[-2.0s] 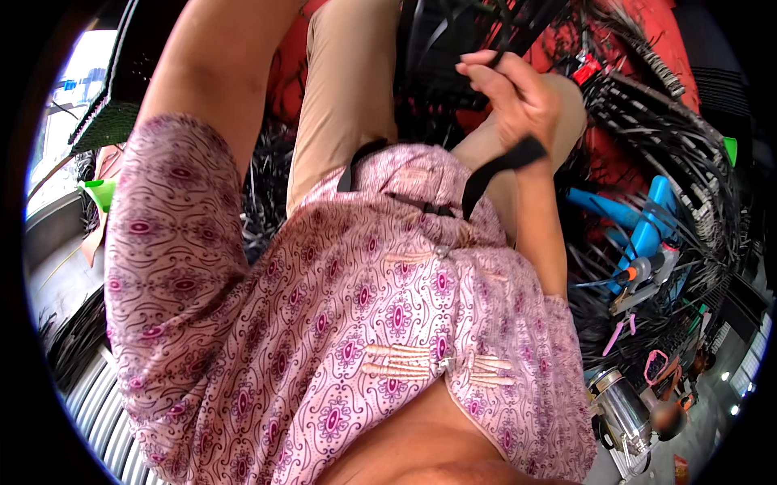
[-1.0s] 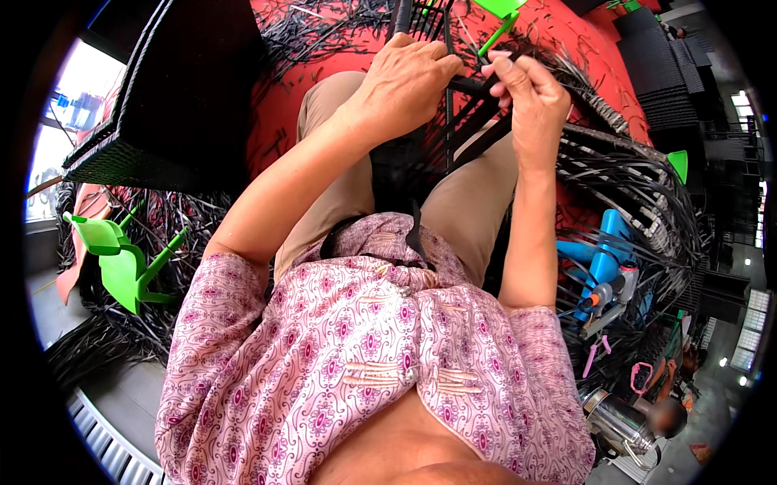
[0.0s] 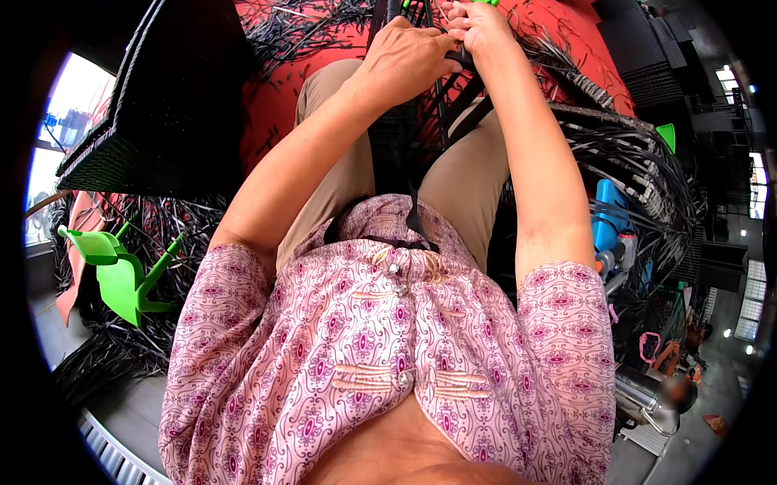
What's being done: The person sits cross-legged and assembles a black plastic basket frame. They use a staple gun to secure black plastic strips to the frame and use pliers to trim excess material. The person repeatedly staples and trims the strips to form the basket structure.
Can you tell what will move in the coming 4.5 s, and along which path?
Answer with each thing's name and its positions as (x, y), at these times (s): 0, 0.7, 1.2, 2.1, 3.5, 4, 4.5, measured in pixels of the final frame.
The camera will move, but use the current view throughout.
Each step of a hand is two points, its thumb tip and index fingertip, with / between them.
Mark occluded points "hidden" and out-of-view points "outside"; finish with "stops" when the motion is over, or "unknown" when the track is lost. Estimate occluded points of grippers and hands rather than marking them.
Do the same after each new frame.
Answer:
black woven basket frame: (427, 85) (443, 89) (440, 89) (431, 102) stops
black plastic strip: (463, 46) (465, 38) (463, 52) (456, 87) (456, 104) (459, 101) (471, 91)
left hand: (463, 69)/(451, 50) (465, 69)/(484, 49) (458, 73)/(478, 58) (454, 82)/(469, 72) (458, 80)/(472, 76) (460, 72)/(468, 58) (459, 80)/(457, 58)
right hand: (452, 8)/(447, 6) (441, 2)/(438, 6) outside (443, 97)/(463, 93) (449, 100)/(454, 87) (443, 108)/(447, 103) (458, 103)/(450, 107)

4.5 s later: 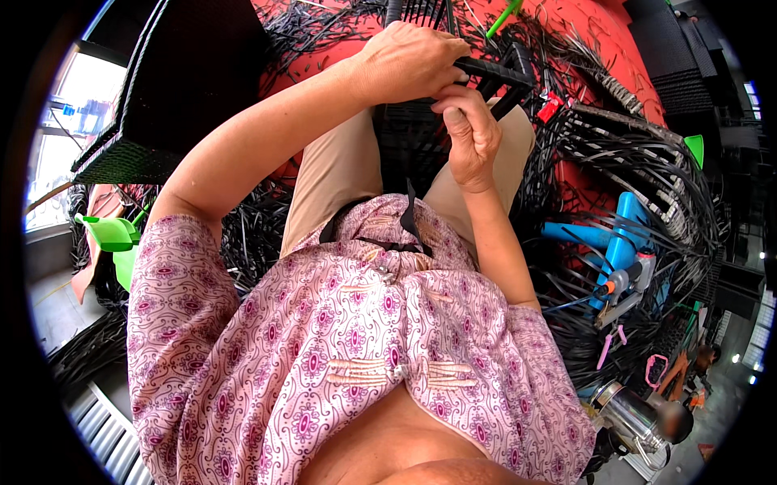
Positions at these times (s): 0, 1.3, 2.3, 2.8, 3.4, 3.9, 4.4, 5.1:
black woven basket frame: (427, 103) (432, 97) (432, 94) (430, 96) (429, 98) (442, 101) (442, 56) (436, 85)
black plastic strip: (461, 90) (463, 43) (457, 82) (447, 68) (457, 56) hidden hidden hidden
left hand: (455, 76)/(454, 52) (456, 79)/(443, 45) (483, 60)/(466, 65) (500, 37)/(465, 62) (451, 55)/(450, 50) (447, 57)/(447, 52) (409, 23)/(410, 21) (447, 44)/(451, 40)
right hand: (446, 104)/(440, 107) (460, 16)/(461, 26) (463, 90)/(469, 82) (450, 76)/(455, 71) (456, 60)/(483, 50) (539, 102)/(560, 94) (632, 271)/(645, 282) (637, 264)/(646, 268)

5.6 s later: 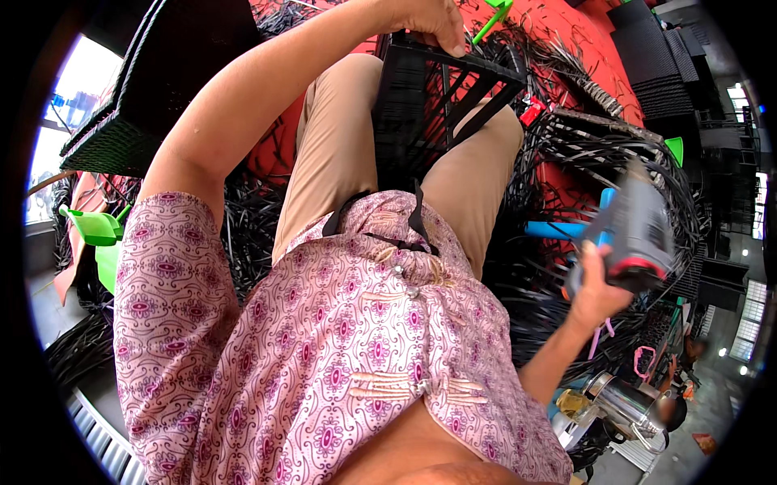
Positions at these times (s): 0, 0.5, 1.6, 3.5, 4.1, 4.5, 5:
black woven basket frame: (437, 95) (434, 100) (431, 98) (431, 98) (431, 96) (456, 99) (468, 69)
gray and red pneumatic staple gun: (635, 230) (473, 155) (465, 151) (467, 152) (462, 149) (564, 166) (631, 267)
left hand: (451, 56)/(458, 51) (462, 63)/(463, 57) (463, 63)/(465, 57) (464, 63)/(465, 58) (464, 63)/(466, 57) (466, 61)/(470, 56) (438, 54)/(440, 47)
right hand: (592, 247)/(618, 242) (472, 192)/(505, 144) (466, 184)/(499, 138) (460, 185)/(500, 136) (456, 182)/(496, 136) (526, 190)/(555, 171) (632, 253)/(647, 263)

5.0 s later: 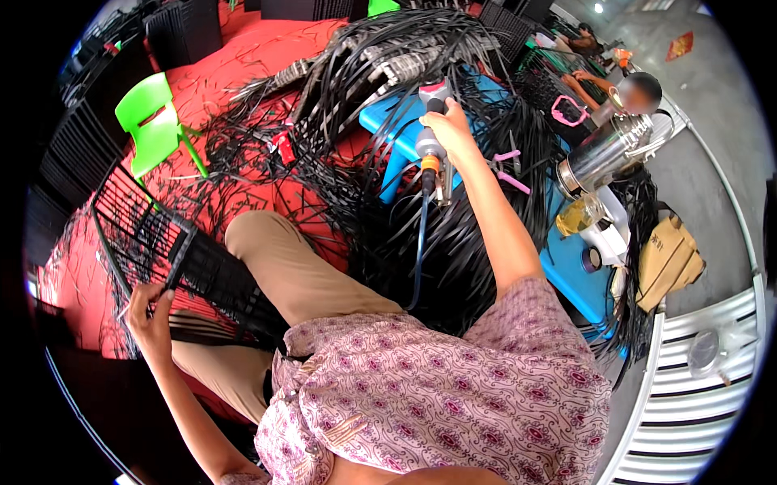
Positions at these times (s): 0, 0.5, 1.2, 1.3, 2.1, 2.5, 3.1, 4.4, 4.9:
black woven basket frame: (185, 261) (180, 262) (178, 268) (178, 265) (185, 302) (185, 302) (185, 302) hidden hidden
pink-handled cutting pliers: (505, 167) (505, 167) (516, 145) (526, 130) (250, 268) (205, 251) (186, 264) (486, 161) (486, 161)
left hand: (164, 296)/(159, 292) (162, 305)/(160, 302) (167, 311)/(156, 297) (165, 310)/(154, 296) (240, 292)/(233, 269) (260, 287)/(281, 291) (277, 289)/(294, 298) unknown
right hand: (419, 117)/(442, 96) (463, 128)/(469, 118) (524, 153)/(527, 145) (532, 143)/(535, 135) (287, 292)/(240, 271) (234, 263)/(198, 214) (219, 236)/(176, 235) (256, 264)/(251, 250) (206, 315)/(214, 310)

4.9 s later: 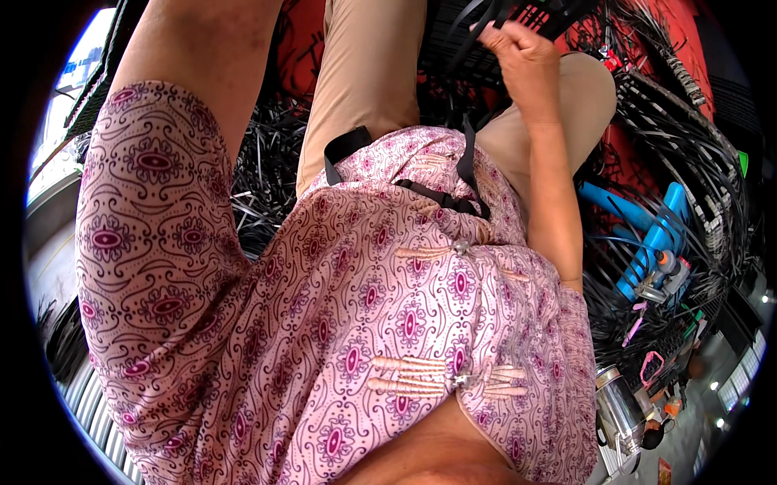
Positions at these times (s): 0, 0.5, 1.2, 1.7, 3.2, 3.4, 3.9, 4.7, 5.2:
black woven basket frame: hidden hidden hidden (505, 32) outside outside outside outside outside
black plastic strip: (476, 34) outside (624, 5) (637, 16) hidden hidden outside outside outside
right hand: (483, 27)/(485, 36) outside outside outside unknown

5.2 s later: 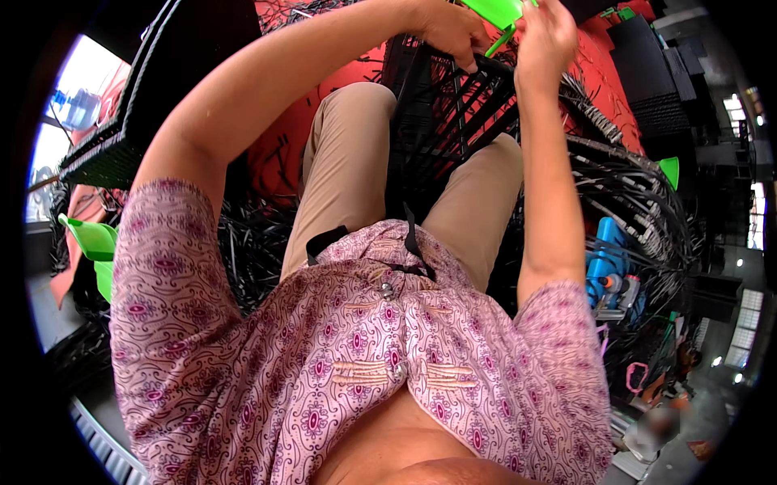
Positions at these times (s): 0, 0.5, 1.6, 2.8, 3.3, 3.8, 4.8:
black woven basket frame: (447, 107) (444, 101) (469, 107) (459, 101) (469, 107) (452, 102) (447, 105)
black plastic strip: (467, 49) (463, 80) hidden (486, 27) (495, 43) (503, 59) (486, 54)
left hand: (465, 68)/(461, 56) (469, 72)/(459, 67) (481, 74)/(495, 55) (495, 3)/(493, 8) (476, 71)/(489, 48) (477, 70)/(484, 54) (504, 25)/(479, 48)
right hand: (528, 6)/outside (446, 100)/(449, 88) (465, 48)/(464, 49) (479, 35)/(482, 40) (462, 46)/(469, 50) (524, 36)/(527, 34) (467, 63)/(490, 51)

